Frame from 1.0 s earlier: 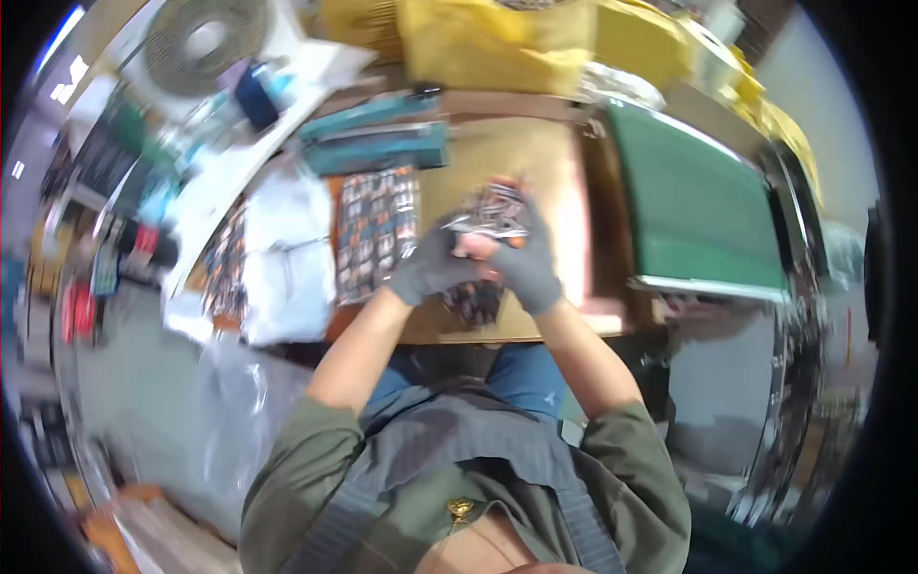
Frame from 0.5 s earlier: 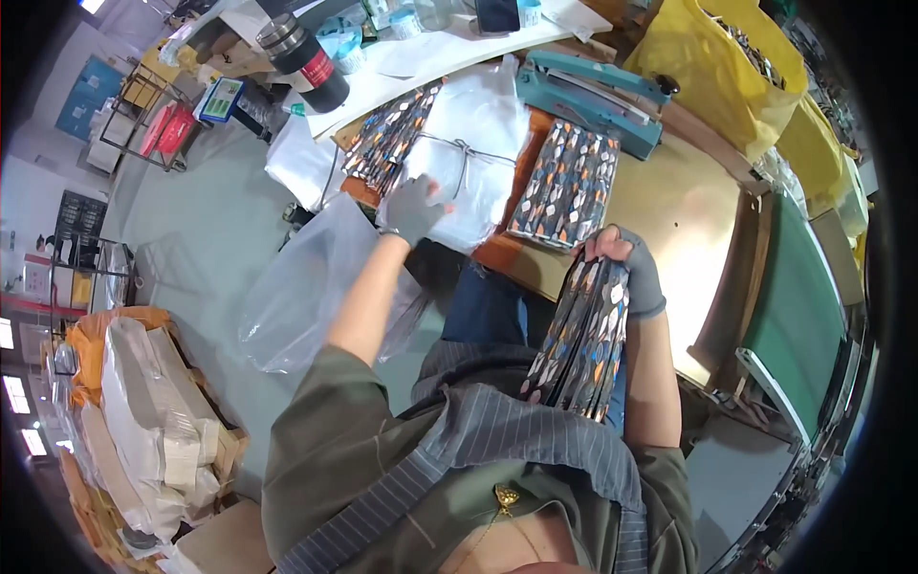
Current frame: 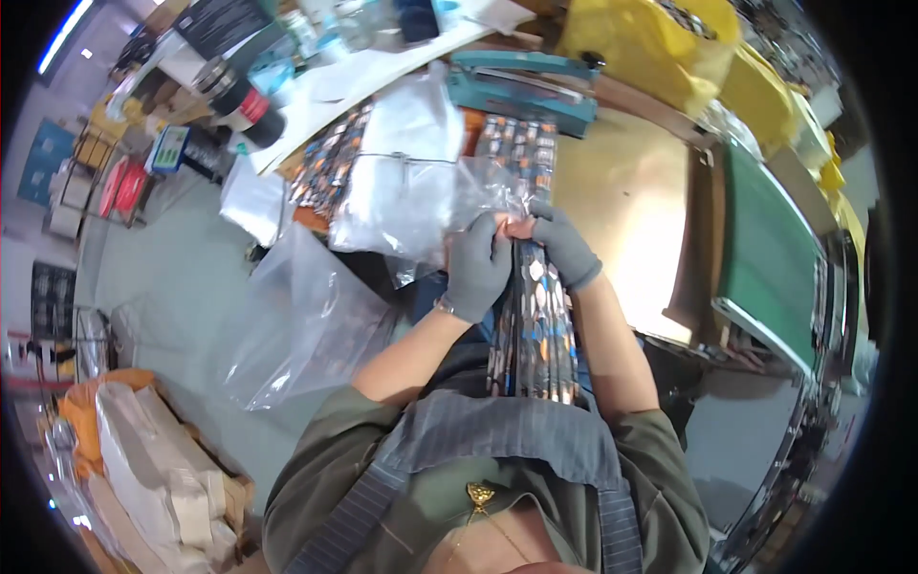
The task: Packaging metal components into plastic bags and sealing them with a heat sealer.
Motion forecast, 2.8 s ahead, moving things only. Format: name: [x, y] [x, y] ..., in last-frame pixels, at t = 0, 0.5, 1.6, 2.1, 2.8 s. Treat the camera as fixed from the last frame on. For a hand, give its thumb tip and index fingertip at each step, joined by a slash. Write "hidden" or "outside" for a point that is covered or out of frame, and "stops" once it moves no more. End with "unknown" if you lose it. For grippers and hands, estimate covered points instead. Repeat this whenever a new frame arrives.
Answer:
bundle of patterned wrapped metal components: [535, 316] [593, 346] [670, 193] [651, 220] [530, 174]
clear plastic bag: [480, 198] [628, 217] [678, 192] [633, 201] [535, 161]
left hand: [497, 218]/[499, 221] [626, 276]/[612, 270] [649, 139]/[643, 143] [679, 170]/[675, 110] [523, 122]/[516, 122]
right hand: [531, 227]/[513, 225] [619, 238]/[598, 222] [728, 197]/[725, 193] [668, 183]/[670, 178] [578, 55]/[591, 55]

